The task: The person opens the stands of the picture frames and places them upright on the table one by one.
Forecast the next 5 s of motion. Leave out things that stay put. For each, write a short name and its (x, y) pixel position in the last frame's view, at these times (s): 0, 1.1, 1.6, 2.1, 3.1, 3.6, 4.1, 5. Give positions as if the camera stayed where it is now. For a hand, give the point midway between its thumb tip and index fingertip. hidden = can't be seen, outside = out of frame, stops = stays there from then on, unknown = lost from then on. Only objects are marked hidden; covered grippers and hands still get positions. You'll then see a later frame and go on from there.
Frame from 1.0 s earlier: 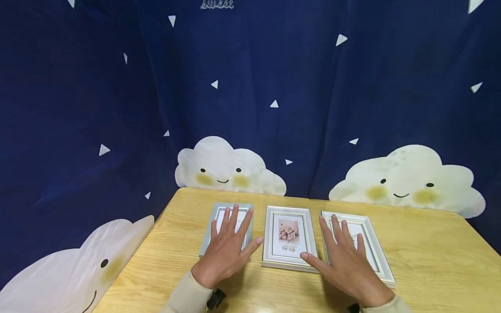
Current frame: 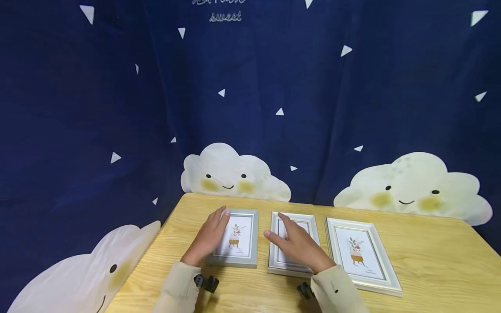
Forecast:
left hand: (229, 209) (222, 210) (222, 211) (221, 210) (215, 207) (213, 203) (208, 200) (212, 201)
right hand: (274, 221) (252, 221) (250, 219) (255, 215) (262, 211) (264, 208) (264, 207) (263, 212)

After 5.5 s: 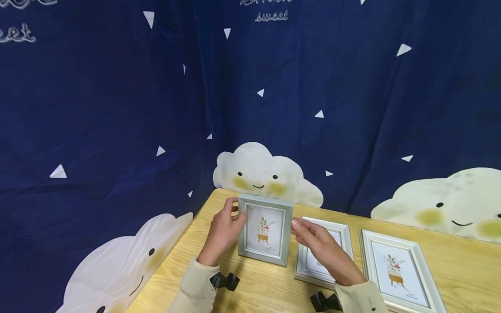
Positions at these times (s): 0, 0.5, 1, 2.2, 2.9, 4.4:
gray-blue picture frame with plant drawing: (264, 230) (263, 231) (262, 232) (261, 231) (263, 227) (268, 212)
left hand: (246, 205) (244, 208) (244, 209) (242, 214) (243, 208) (242, 195)
right hand: (294, 219) (292, 218) (287, 224) (286, 236) (289, 230) (297, 214)

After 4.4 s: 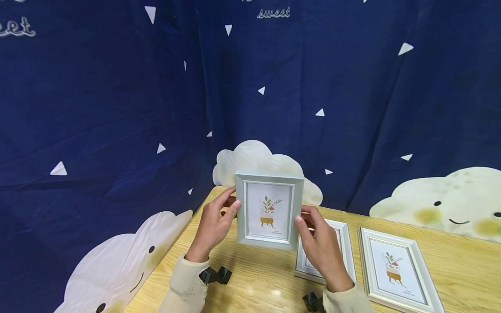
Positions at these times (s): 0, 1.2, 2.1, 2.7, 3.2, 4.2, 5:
gray-blue picture frame with plant drawing: (268, 210) (271, 212) (279, 218) (280, 219) (281, 221) (281, 221) (277, 222)
left hand: (243, 194) (249, 202) (258, 210) (256, 244) (256, 250) (251, 244) (247, 227)
right hand: (298, 213) (296, 197) (300, 202) (302, 203) (302, 202) (301, 202) (299, 204)

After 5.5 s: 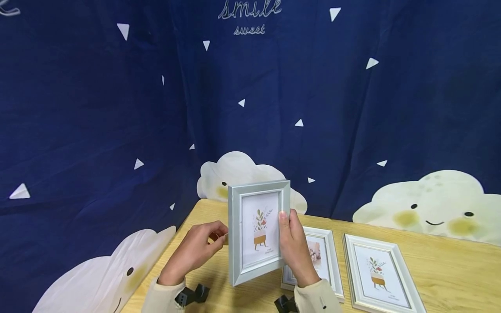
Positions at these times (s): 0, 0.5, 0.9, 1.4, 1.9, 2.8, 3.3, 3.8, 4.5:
gray-blue picture frame with plant drawing: (261, 230) (260, 229) (256, 233) (250, 236) (250, 242) (247, 253) stops
left hand: (230, 237) (227, 229) (227, 216) (225, 218) (224, 227) (224, 237) (224, 239) (225, 243) (223, 236)
right hand: (281, 212) (280, 213) (276, 214) (270, 217) (268, 222) (266, 231) (265, 233) (263, 234) (269, 224)

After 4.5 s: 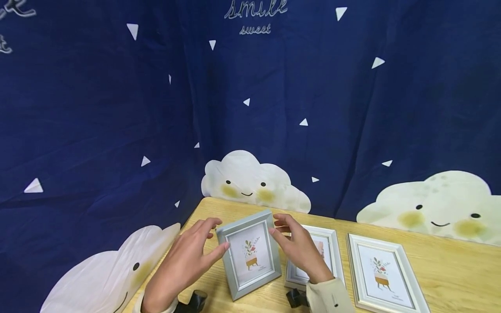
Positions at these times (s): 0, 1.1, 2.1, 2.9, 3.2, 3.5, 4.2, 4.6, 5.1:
gray-blue picture frame with plant drawing: (250, 254) (251, 250) (251, 245) stops
left hand: (228, 233) (236, 230) (246, 226) (249, 227) (254, 221) (277, 220) (323, 221) (321, 223) (310, 225)
right hand: (273, 222) (275, 224) (277, 233) (277, 235) (291, 236) (308, 237) (336, 230) (343, 229) (343, 231)

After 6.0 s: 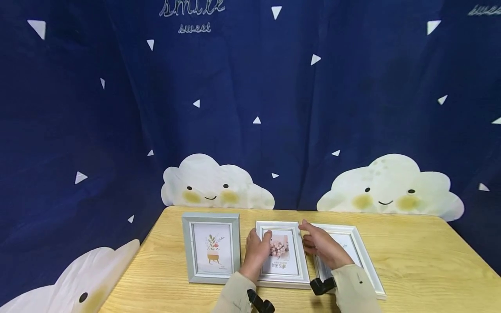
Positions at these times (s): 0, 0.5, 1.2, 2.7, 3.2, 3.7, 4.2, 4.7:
right hand: (302, 224) (305, 223) (313, 216) (314, 218) (313, 222) stops

